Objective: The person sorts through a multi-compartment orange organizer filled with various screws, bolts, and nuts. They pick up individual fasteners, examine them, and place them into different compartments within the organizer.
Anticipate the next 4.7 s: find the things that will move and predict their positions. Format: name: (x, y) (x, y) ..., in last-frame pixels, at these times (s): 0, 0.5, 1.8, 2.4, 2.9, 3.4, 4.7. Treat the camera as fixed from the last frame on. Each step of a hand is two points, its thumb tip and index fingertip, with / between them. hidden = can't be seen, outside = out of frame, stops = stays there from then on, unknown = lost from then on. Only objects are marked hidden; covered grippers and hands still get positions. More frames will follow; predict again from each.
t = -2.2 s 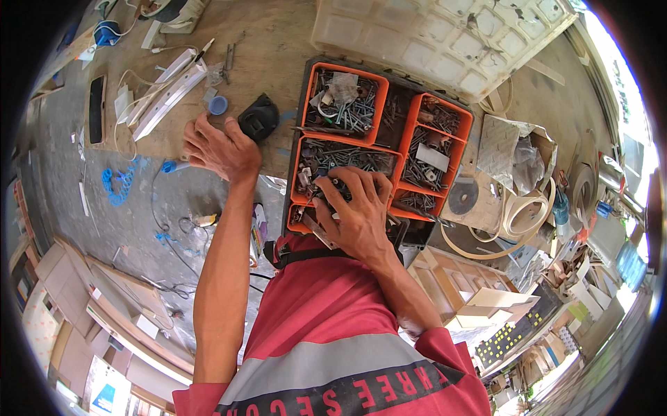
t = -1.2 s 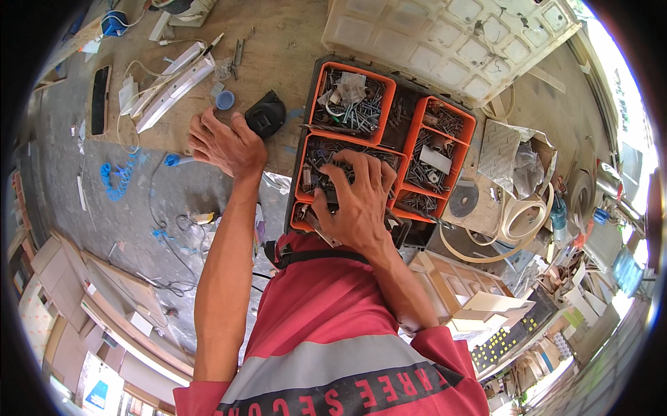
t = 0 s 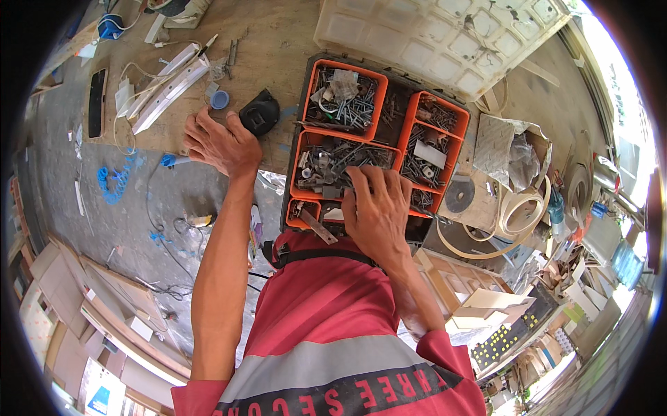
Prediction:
right hand: (352, 195)/(353, 175) (330, 187)/(336, 167) (341, 200)/(352, 162) (377, 204)/(374, 180) (378, 181)/(369, 160) (363, 165)/(366, 145) (378, 182)/(377, 176)

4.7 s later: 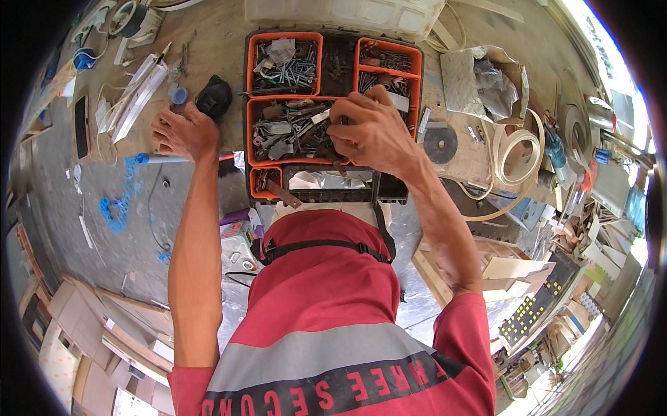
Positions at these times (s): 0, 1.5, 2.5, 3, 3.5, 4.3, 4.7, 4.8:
right hand: (342, 141)/(339, 134) (351, 85)/(354, 74) (350, 117)/(350, 111) (349, 116)/(341, 95) (339, 161)/(327, 148) (349, 120)/(349, 116) (352, 114)/(342, 108) (353, 114)/(347, 106)

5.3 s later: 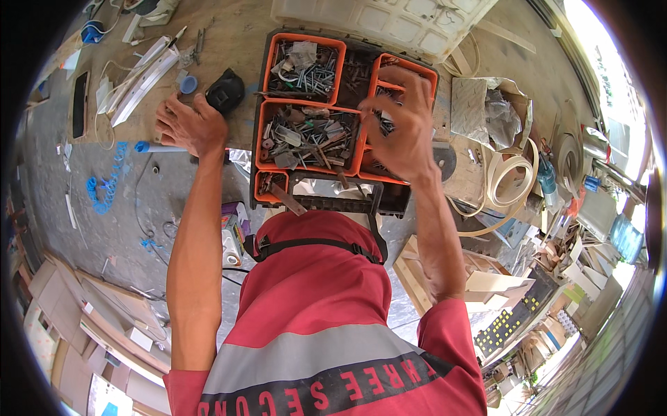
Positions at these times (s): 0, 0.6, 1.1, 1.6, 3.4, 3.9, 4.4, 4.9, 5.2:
bunch of bolts and metal fittings: hidden hidden hidden (296, 140) (282, 137) (278, 125) (291, 137) stops
right hand: (367, 114)/(365, 101) (335, 164)/(330, 152) (331, 164)/(338, 145) (343, 129)/(348, 112) (299, 143)/(291, 131) (295, 132)/(287, 115) (315, 147)/(304, 133) (298, 155)/(276, 126) (308, 158)/(296, 129)

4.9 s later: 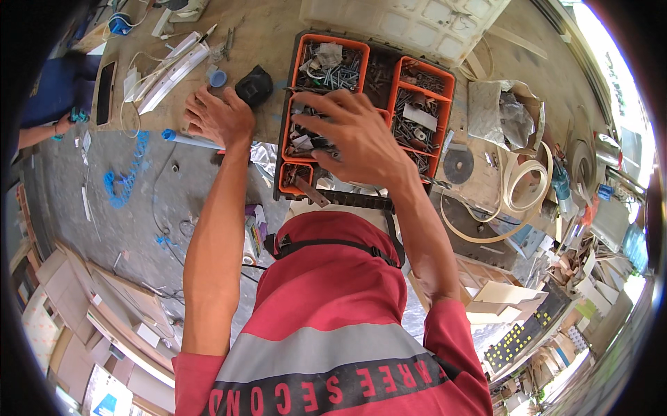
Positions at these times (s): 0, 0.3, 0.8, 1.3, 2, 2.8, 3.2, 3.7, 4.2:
right hand: (322, 150)/(303, 121) (332, 154)/(321, 125) (338, 143)/(336, 121) (338, 145)/(337, 120) (398, 141)/(393, 131) (368, 146)/(374, 121) (375, 156)/(367, 143) (369, 141)/(367, 123) (367, 118)/(381, 116)

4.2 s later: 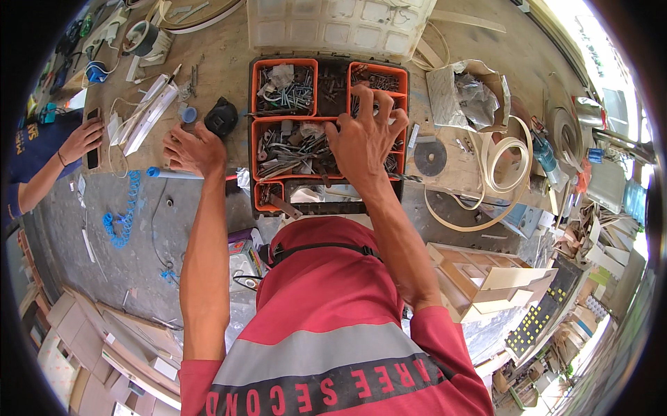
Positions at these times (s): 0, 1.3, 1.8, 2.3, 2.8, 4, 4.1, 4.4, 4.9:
left hand: (198, 122)/(181, 124) (204, 120)/(185, 121) (202, 121)/(183, 121) (200, 123)/(181, 125) (201, 125)/(182, 127) (222, 117)/(199, 116) stops
right hand: (330, 128)/(344, 124) (372, 109)/(377, 99) (334, 145)/(336, 131) (316, 147)/(307, 123) (316, 150)/(317, 132) (318, 146)/(333, 129) (319, 146)/(329, 127) stops

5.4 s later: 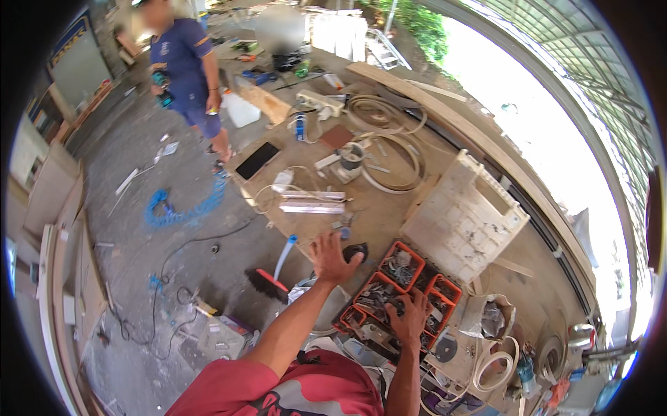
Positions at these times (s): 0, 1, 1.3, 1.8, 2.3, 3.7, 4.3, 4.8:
left hand: (359, 254)/(339, 232) (358, 258)/(345, 233) (356, 260)/(344, 235) (361, 268)/(349, 237) (352, 266)/(341, 236) (347, 253)/(340, 229) stops
right hand: (387, 307)/(399, 300) (386, 315)/(396, 307) (390, 314)/(397, 305) (347, 223)/(351, 221) (345, 224)/(346, 216) (439, 303)/(440, 297) (440, 295)/(436, 291) (440, 294)/(435, 287)

